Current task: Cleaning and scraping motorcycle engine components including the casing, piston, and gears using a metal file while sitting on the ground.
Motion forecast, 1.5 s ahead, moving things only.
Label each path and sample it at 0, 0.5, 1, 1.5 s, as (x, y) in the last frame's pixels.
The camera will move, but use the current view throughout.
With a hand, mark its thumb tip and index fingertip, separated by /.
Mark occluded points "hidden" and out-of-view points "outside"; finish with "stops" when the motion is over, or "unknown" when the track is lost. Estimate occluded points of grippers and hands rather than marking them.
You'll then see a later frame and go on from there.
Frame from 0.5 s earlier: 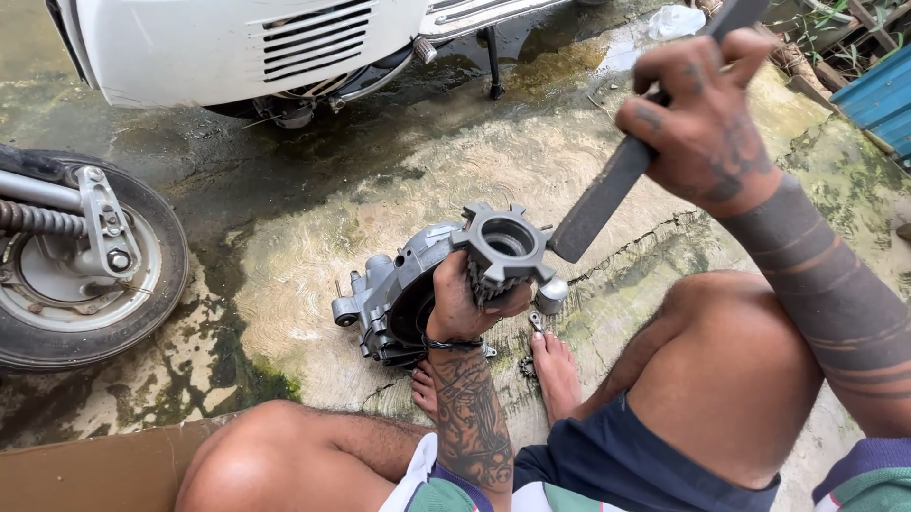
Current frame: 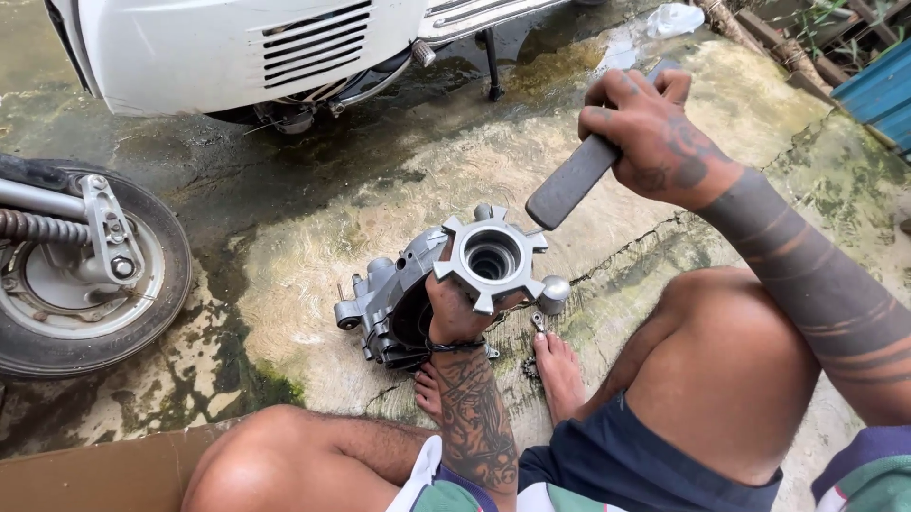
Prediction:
flat dark metal file: (591, 156) (599, 183) (586, 156) (573, 190)
gray metal gear with toothed flange: (490, 262) (534, 263) (548, 258) (547, 255)
left hand: (501, 280)/(482, 225) (478, 250)/(512, 234) (499, 256)/(521, 225) (542, 291)/(519, 208)
right hand: (613, 143)/(587, 145) (610, 166)/(583, 168) (610, 145)/(578, 141) (594, 171)/(562, 169)

